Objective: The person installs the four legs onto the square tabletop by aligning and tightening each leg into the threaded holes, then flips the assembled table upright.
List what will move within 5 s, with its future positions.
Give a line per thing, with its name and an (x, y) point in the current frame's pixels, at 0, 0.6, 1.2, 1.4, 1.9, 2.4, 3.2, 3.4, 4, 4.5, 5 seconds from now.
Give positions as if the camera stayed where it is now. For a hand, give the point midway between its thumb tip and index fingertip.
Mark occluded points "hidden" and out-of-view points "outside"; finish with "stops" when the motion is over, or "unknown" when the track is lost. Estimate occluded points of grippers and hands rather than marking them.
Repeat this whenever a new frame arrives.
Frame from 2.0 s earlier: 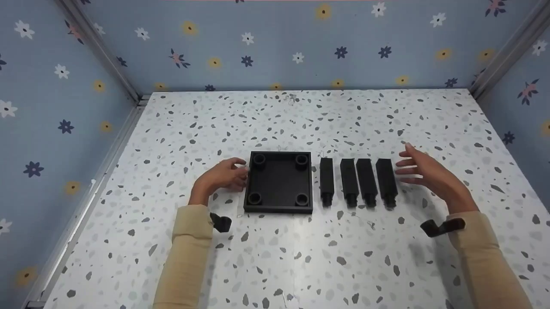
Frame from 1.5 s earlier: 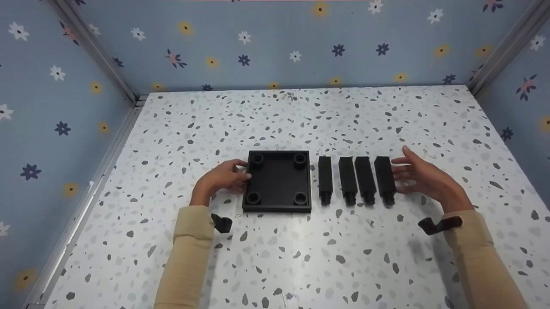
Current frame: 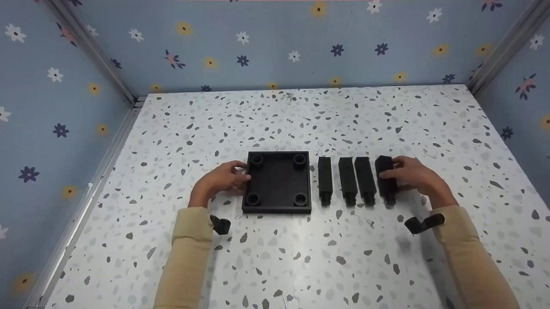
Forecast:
black square table leg: (387, 179) (390, 177) (388, 168) (384, 164) (368, 153) (350, 151) (324, 146) (316, 145) (298, 145) (279, 147) (270, 148)
right hand: (378, 165) (383, 161) (383, 151) (379, 148) (365, 139) (345, 136) (320, 133) (312, 133) (293, 133) (274, 135) (266, 136)

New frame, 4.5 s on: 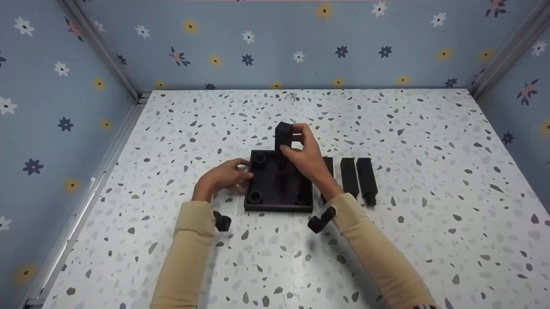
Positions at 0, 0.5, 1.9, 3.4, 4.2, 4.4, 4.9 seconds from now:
black square table leg: (283, 145) (274, 146) (258, 142) stops
right hand: (278, 134) (269, 135) (253, 130) (251, 124) (251, 126) (250, 127) (253, 122)

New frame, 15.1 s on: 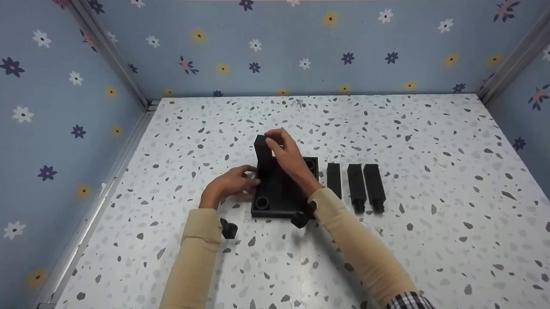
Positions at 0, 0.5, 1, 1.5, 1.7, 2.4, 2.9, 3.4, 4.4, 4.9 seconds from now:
right hand: (260, 133) (255, 133) (256, 136) (258, 134) (260, 134) (256, 138) (256, 138) (264, 135) (293, 137) (307, 142)

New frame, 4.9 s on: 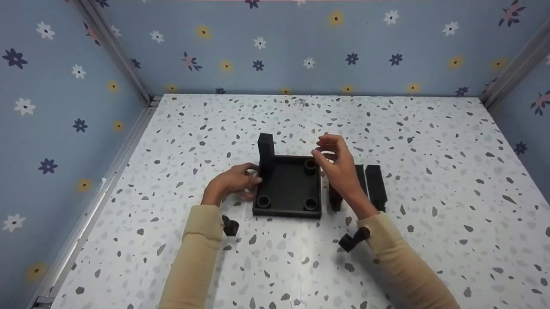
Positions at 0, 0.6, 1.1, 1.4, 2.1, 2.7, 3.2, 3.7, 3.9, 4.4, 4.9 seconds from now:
right hand: (310, 141) (329, 141) (341, 144) (351, 145) (363, 149) (368, 154) (373, 157) (372, 161) (372, 163) (373, 165) (381, 160)

